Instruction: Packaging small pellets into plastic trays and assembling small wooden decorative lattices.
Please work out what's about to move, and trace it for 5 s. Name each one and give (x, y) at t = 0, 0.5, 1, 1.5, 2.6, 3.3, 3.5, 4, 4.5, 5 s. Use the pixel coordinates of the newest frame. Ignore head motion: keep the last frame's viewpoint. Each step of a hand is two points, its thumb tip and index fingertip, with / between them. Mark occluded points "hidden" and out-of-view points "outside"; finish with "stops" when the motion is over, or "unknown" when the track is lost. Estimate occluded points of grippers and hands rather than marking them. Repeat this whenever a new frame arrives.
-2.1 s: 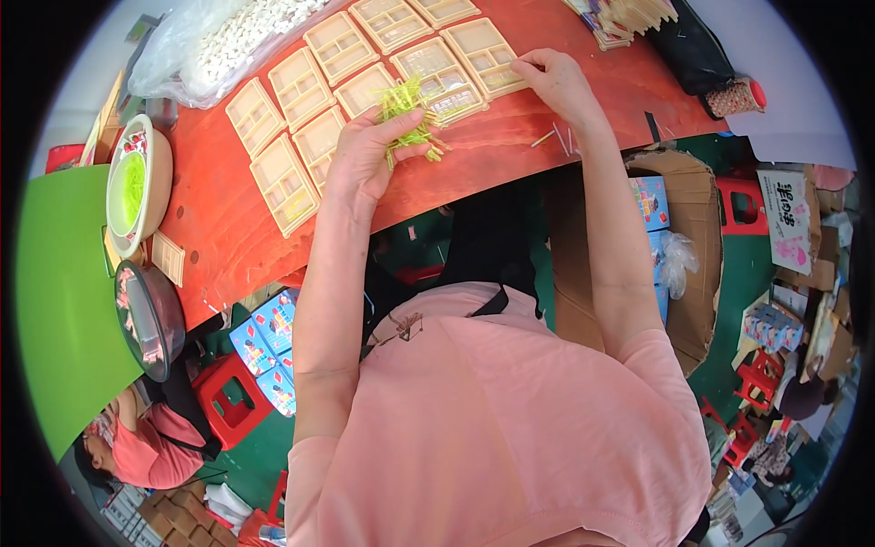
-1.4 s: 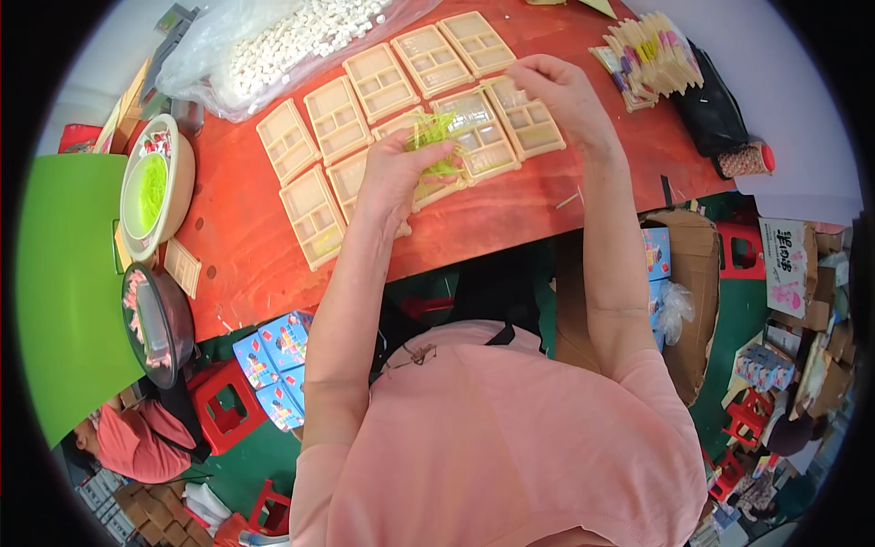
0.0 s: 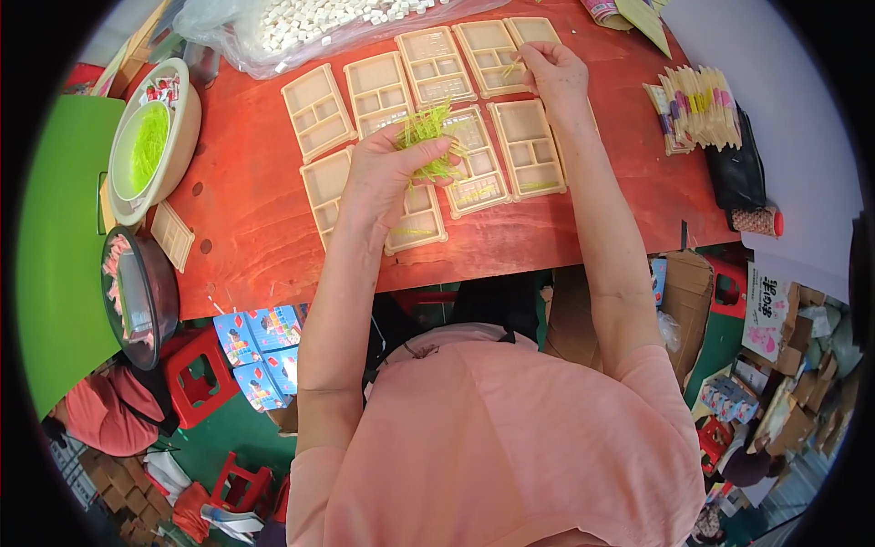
bunch of green plastic sticks: (428, 139) (423, 143) (394, 145) (382, 153) (311, 184) (279, 209) (281, 215) (267, 224) (169, 245) (140, 171)
left hand: (447, 142)/(446, 125) (444, 139)/(441, 122) (416, 139)/(415, 123) (404, 145)/(399, 128) (335, 171)/(333, 153) (301, 191)/(298, 175) (303, 190)/(301, 176) (283, 187)/(281, 171) (173, 198)/(171, 184) (137, 126)/(140, 121)
right hand: (520, 49)/(520, 49) (465, 92)/(463, 88) (466, 93)/(469, 96) (398, 102)/(399, 97) (338, 131)/(344, 127) (296, 139)/(299, 132) (263, 179)/(265, 167) (243, 193)/(244, 186) (142, 222)/(146, 211) (111, 149)/(116, 130)

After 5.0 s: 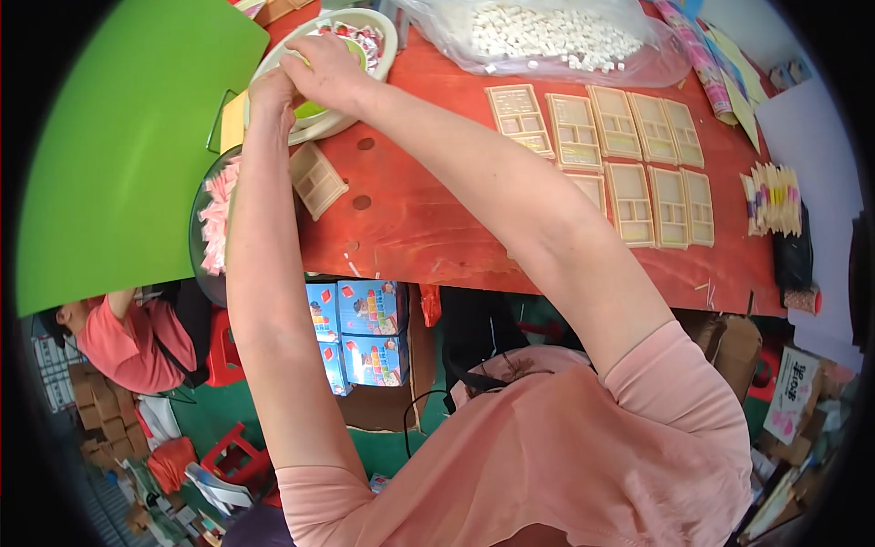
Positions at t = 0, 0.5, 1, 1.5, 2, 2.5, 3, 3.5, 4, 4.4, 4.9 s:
bunch of green plastic sticks: (309, 104) (318, 86) stops
bunch of pink packets: hidden hidden hidden (220, 224) (183, 206) (436, 176) (488, 203) (463, 209) (476, 207) (498, 184) (491, 180)
small pink packet: hidden hidden hidden hidden hidden hidden (506, 184) (527, 240) hidden hidden hidden
left hand: (302, 62)/(305, 59) (325, 67)/(321, 58) (199, 189)/(196, 179) (226, 229)/(212, 217) (185, 190)/(173, 185) (436, 162)/(439, 139) (493, 189)/(498, 173) (472, 200)/(475, 182) (482, 199)/(485, 180) (509, 213)/(510, 191) (511, 190)/(504, 168)
right hand: (287, 63)/(290, 51) (416, 166)/(403, 149) (501, 200)/(487, 190) (517, 242)/(506, 238) (514, 240)/(504, 236) (481, 158)/(463, 124) (522, 181)/(515, 178) (538, 230)/(541, 221) (525, 235)/(527, 223) (532, 244)/(533, 235) (605, 229)/(601, 213)

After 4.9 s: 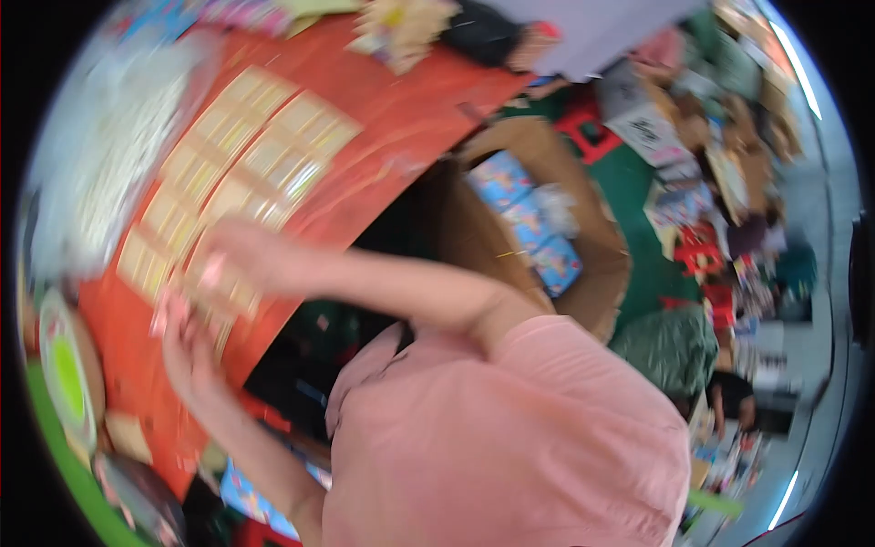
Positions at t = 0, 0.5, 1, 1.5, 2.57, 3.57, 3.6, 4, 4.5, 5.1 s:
bunch of pink packets: (167, 312) (178, 310) (223, 270) (214, 253) (252, 220) (305, 207) (309, 209) (301, 202) (307, 197) (270, 203)
small pink packet: (212, 269) (253, 269) (250, 277) (246, 286) stops
small pink packet: hidden hidden (231, 257) (277, 199) (272, 225) stops
small pink packet: hidden hidden hidden hidden (305, 152) (305, 170) (305, 170) stops
small pink packet: hidden hidden hidden hidden hidden (288, 194) (291, 194) (343, 130) stops
small pink packet: hidden hidden hidden hidden hidden hidden hidden hidden (288, 181) (279, 90)
left hand: (177, 305)/(171, 288) (173, 301)/(169, 290) (217, 252)/(214, 243) (210, 247)/(202, 238) (251, 208)/(248, 198) (309, 190)/(308, 182) (309, 189)/(308, 181) (297, 182)/(295, 173) (305, 180)/(302, 167) (266, 185)/(265, 178)
right hand: (221, 262)/(216, 250) (256, 260)/(254, 251) (246, 279)/(237, 271) (282, 179)/(284, 180) (308, 155)/(300, 154) (290, 176)/(282, 168) (291, 173)/(284, 165) (353, 116)/(353, 113) (308, 174)/(299, 166) (283, 77)/(285, 77)

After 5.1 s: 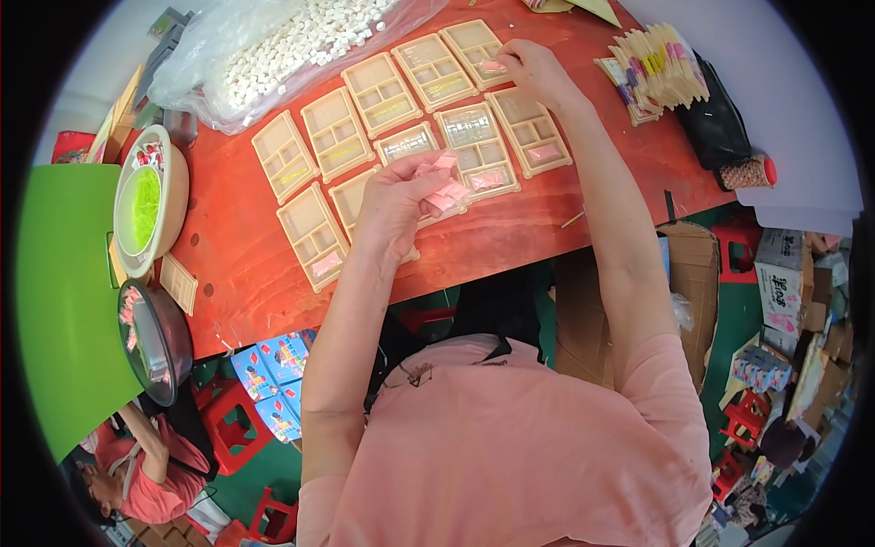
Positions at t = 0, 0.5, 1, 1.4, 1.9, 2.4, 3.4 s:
bunch of pink packets: (442, 185) (422, 164) (405, 171) (393, 178) (345, 182) (324, 191) (258, 232)
beige compartment tray: (479, 52) (488, 36) stops
small pink packet: hidden (422, 140) (448, 82) (436, 91) stops
small pink packet: hidden hidden hidden (380, 159) (391, 110) (384, 113) (384, 113)
left hand: (446, 167)/(446, 155) (423, 144)/(423, 134) (410, 155)/(407, 144) (392, 153)/(387, 143) (336, 162)/(334, 157) (319, 179)/(311, 168) (250, 227)/(247, 217)
right hand: (503, 55)/(504, 54) (432, 128)/(432, 125) (460, 72)/(467, 72) (397, 150)/(397, 146) (396, 97)/(408, 81) (352, 155)/(356, 153) (300, 157)/(311, 144)

